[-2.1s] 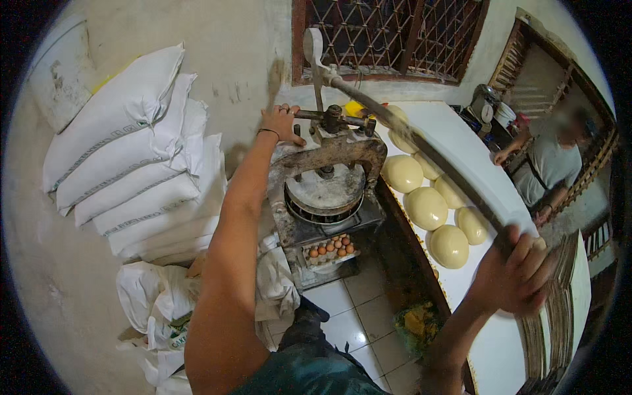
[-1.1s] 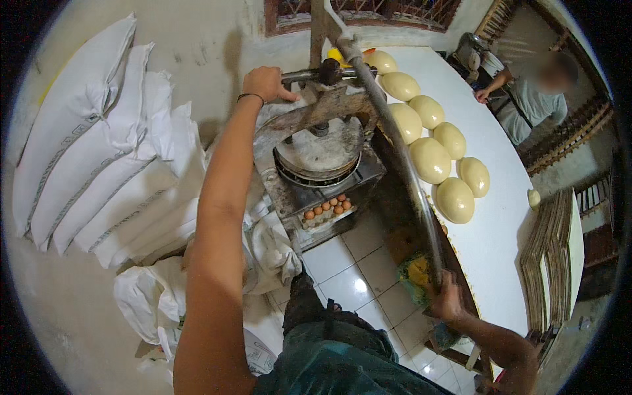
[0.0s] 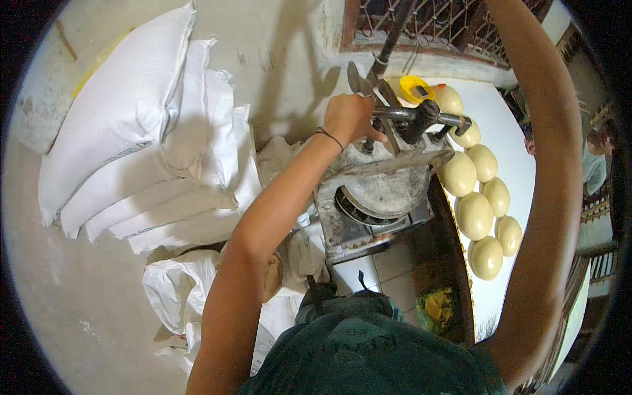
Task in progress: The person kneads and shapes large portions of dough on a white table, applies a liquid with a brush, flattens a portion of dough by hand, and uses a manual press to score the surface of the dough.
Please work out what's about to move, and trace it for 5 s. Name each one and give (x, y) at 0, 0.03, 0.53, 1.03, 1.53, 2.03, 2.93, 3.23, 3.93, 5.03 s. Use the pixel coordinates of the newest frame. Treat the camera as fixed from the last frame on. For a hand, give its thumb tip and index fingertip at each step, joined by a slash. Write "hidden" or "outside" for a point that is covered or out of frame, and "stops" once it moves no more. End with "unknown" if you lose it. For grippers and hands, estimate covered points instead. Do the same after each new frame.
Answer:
long metal press lever: (400, 20) (404, 22) (478, 62) stops
round metal pan with handle: (373, 205) (373, 205) (371, 203) (362, 206) (372, 205) (410, 271) (557, 240) (548, 252) (577, 310) outside
scored dough disc: hidden hidden hidden hidden (354, 217) (386, 269) (507, 260) (535, 255) stops
left hand: (381, 143)/(360, 115) (383, 142)/(363, 116) (369, 135)/(350, 116) (350, 136)/(333, 121) (353, 159)/(336, 138) (363, 238)/(371, 246) (435, 231)/(433, 233) (458, 218)/(455, 217) (453, 223)/(448, 217) (393, 302)/(390, 300)

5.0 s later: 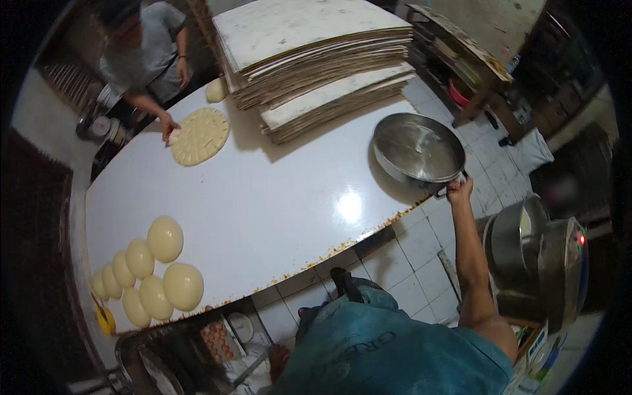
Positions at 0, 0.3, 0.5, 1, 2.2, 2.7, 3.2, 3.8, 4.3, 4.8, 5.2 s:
large smooth round dough portion: (136, 307) (136, 307) (136, 307) (133, 299) (111, 231) (258, 207) (264, 207) (268, 203) (263, 205) (265, 209) (263, 212)
left hand: (262, 328)/(263, 326) (251, 333)/(251, 332) (226, 335)/(230, 332) (126, 305)/(132, 309) (79, 281)/(77, 242) (219, 210)/(220, 197) (274, 202)/(267, 183) (296, 189)/(292, 168) (267, 192)/(263, 167) (264, 236)/(266, 209) (290, 234)/(289, 205)
right hand: (465, 168)/(459, 171) (457, 183)/(451, 181) (443, 168)/(440, 166) (133, 284)/(126, 278) (131, 211)/(125, 205) (251, 216)/(257, 191) (252, 221)/(251, 194) (259, 210)/(264, 182) (231, 213)/(238, 188) (230, 251)/(234, 229) (249, 250)/(255, 225)

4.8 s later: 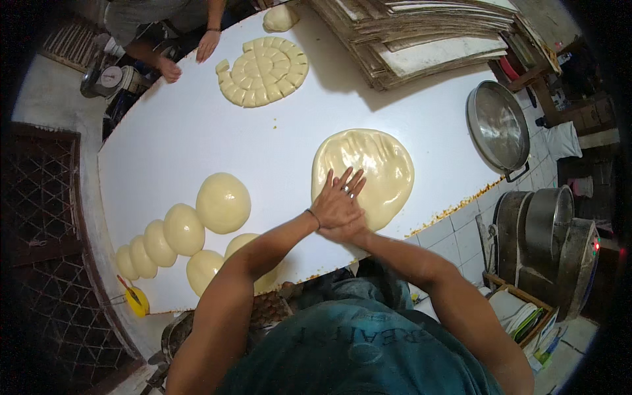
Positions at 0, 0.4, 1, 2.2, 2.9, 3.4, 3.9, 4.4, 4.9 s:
left hand: (357, 211)/(358, 180) (387, 209)/(386, 176) (411, 191)/(407, 159) (368, 146)/(360, 119) (327, 178)/(329, 148) (359, 212)/(361, 179) (382, 215)/(384, 184) (402, 199)/(403, 169) (416, 177)/(416, 150)
right hand: (315, 230)/(317, 201) (343, 229)/(344, 198) (371, 213)/(374, 179) (331, 167)/(337, 133) unknown

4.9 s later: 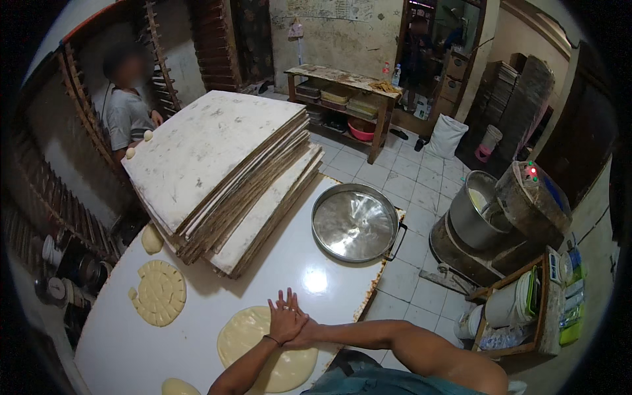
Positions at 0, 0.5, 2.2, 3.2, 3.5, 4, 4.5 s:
large smooth round dough portion: (268, 349) (268, 346) (265, 345) (264, 345) (267, 349) (266, 353) (278, 363)
left hand: (308, 317)/(296, 296) (287, 310)/(278, 291) (264, 372)/(251, 351) (310, 343)/(297, 323) (226, 350)/(208, 348) (236, 353)/(231, 347) (249, 372)/(250, 367)
right hand: (283, 344)/(276, 319) (266, 335)/(258, 310) (239, 385)/(235, 366) (284, 370)/(277, 342) (265, 318)/(268, 295) (265, 336)/(260, 322) (306, 353)/(295, 347)

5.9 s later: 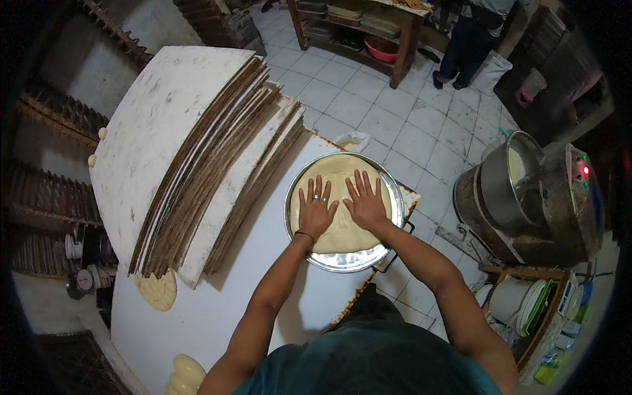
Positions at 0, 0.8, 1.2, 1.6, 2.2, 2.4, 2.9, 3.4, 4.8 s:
round metal pan with handle: (345, 211) (325, 281) (325, 281) (324, 282) (323, 288) (326, 284) (327, 289) (322, 285) (316, 289)
large smooth round dough portion: (342, 204) (324, 277) (325, 278) (324, 281) (324, 286) (326, 282) (327, 286) (324, 281) (322, 281)
left hand: (336, 200)/(328, 179) (323, 282)/(304, 265) (331, 280)/(309, 255) (321, 266)/(313, 241) (306, 277)/(288, 259) (318, 275)/(297, 253) (327, 265)/(310, 239) (339, 269)/(317, 249) (308, 275)/(290, 257)
right hand: (346, 200)/(349, 178) (331, 279)/(333, 254) (322, 300)/(324, 275) (319, 268)/(321, 240) (290, 295)/(285, 268) (295, 292)/(294, 263) (312, 266)/(309, 239) (329, 270)/(334, 245) (298, 293)/(290, 266)

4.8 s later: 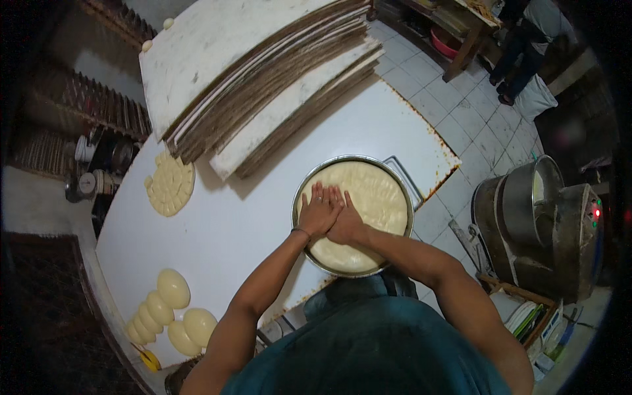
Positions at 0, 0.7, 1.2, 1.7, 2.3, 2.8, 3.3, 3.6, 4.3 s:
round metal pan with handle: (353, 216) (353, 216) (353, 216) (353, 216) (353, 216) (353, 216) (356, 205) (329, 277) (273, 386)
large smooth round dough portion: (353, 216) (348, 221) (349, 217) (351, 216) (348, 216) (348, 214) (356, 202) (332, 264) (277, 375)
left hand: (341, 206)/(325, 186) (357, 192)/(347, 167) (341, 205)/(320, 188) (336, 207)/(315, 199) (336, 220)/(313, 210) (331, 203)/(314, 184) (316, 284)/(305, 281) (333, 307)/(329, 298) (300, 394)/(291, 390)
right hand: (324, 224)/(325, 193) (347, 193)/(352, 166) (362, 212)/(372, 187) (344, 238)/(344, 211) (339, 202)/(329, 177) (356, 204)/(358, 182) (393, 153)/(392, 161) (384, 218)/(388, 224) (294, 345)/(295, 344)

